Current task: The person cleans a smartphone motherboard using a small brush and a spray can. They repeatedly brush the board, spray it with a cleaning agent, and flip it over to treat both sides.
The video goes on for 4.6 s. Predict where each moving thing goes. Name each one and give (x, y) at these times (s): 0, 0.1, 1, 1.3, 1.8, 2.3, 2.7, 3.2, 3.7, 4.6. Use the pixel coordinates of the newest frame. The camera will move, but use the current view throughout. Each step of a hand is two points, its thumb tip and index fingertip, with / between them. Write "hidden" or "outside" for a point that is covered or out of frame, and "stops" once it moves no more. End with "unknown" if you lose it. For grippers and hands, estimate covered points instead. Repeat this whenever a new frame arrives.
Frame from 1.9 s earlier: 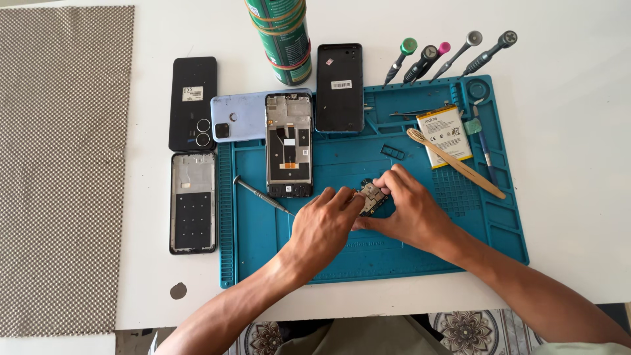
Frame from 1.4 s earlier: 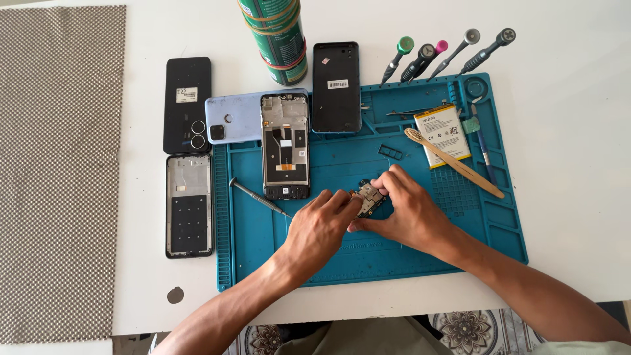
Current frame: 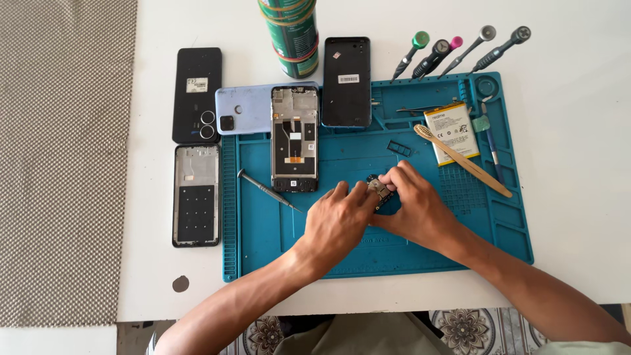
smartphone motherboard: (378, 193) (377, 193) (376, 193) (377, 193) (380, 192) (379, 192) (378, 193) (367, 202) (373, 200) (374, 196)
left hand: (360, 213)/(370, 198) (360, 215)/(368, 201) (360, 213)/(368, 197) (360, 214)/(367, 194) (359, 212)/(365, 194) (362, 212)/(367, 192) (359, 209)/(368, 186) (342, 200)/(358, 178) (352, 207)/(365, 195) (364, 211)/(366, 205)
right hand: (367, 219)/(384, 182) (367, 221)/(384, 184) (367, 220)/(383, 185) (367, 219)/(384, 185) (366, 219)/(385, 182) (366, 219)/(385, 182) (365, 221)/(383, 184) (376, 195)/(374, 178) (384, 196)/(378, 183) (383, 206)/(377, 185)

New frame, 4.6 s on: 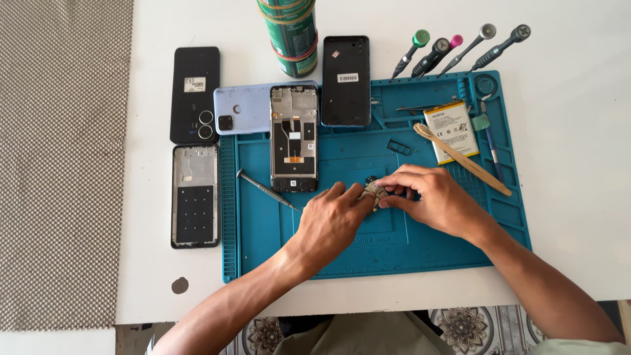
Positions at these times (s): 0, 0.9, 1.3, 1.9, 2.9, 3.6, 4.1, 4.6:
left hand: (363, 211)/(365, 204) (353, 210)/(363, 201) (351, 211)/(362, 201) (355, 210)/(365, 202) (351, 214)/(365, 203) (357, 214)/(368, 203) (356, 213)/(367, 204) (361, 212)/(369, 202)
right hand: (382, 206)/(377, 184) (383, 205)/(374, 185) (382, 206)/(375, 185) (382, 205)/(377, 185) (382, 204)/(377, 184) (381, 205)/(376, 184) (382, 204)/(376, 184) (389, 187)/(383, 163)

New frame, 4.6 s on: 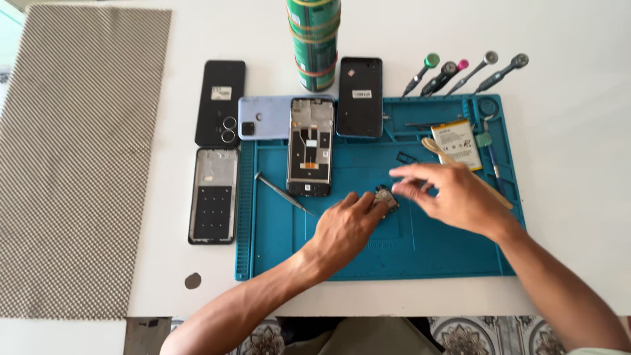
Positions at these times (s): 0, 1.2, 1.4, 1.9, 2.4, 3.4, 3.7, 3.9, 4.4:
green spray can: (314, 42) (509, 130) (520, 237) (513, 259) (522, 244) (332, 42) (351, 81) stops
smartphone motherboard: (384, 201) (383, 210) (389, 216) (395, 219) (393, 215) (399, 218) (399, 222) (396, 224) (394, 217)
left hand: (370, 218)/(377, 208) (360, 216)/(372, 209) (368, 225)/(377, 218) (374, 234)/(380, 223) (373, 228)/(379, 220) (377, 226)/(387, 219) (376, 229)/(385, 227) (373, 234)/(383, 227) (377, 235)/(387, 221)
right hand: (397, 193)/(392, 171) (479, 124)/(522, 52) (483, 231)/(465, 157) (455, 258)/(415, 202) (459, 244)/(432, 187) (299, 46)/outside (330, 80)/(357, 7) (398, 179)/(396, 152) (406, 233)/(399, 205)

